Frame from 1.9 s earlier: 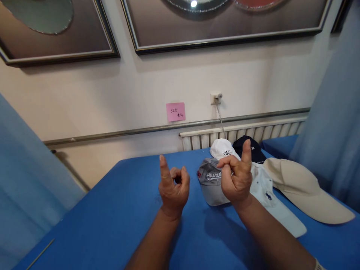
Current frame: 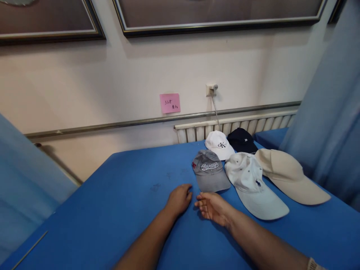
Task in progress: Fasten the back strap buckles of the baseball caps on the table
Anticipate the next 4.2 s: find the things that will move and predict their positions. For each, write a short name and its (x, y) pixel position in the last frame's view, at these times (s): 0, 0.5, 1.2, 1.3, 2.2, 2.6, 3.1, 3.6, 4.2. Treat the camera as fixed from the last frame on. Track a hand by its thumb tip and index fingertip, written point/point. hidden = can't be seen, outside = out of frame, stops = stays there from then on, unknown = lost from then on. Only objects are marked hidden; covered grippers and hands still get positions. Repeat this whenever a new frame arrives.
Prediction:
gray baseball cap with white lettering: (210, 170) (203, 164) (184, 180) (190, 179) stops
left hand: (190, 194)/(193, 187) (181, 180)/(185, 180) (174, 180)/(170, 171) (180, 182)/(177, 172) (185, 188)/(189, 180) (190, 191)/(191, 184) (190, 192)/(191, 185) (191, 192)/(190, 188) (190, 191)/(194, 187)
right hand: (199, 193)/(198, 198) (210, 178)/(215, 186) (205, 186)/(203, 175) (189, 195)/(183, 182) (191, 187)/(195, 192) (196, 182)/(197, 182) (193, 186)/(195, 186) (192, 191)/(191, 185) (194, 191)/(192, 187)

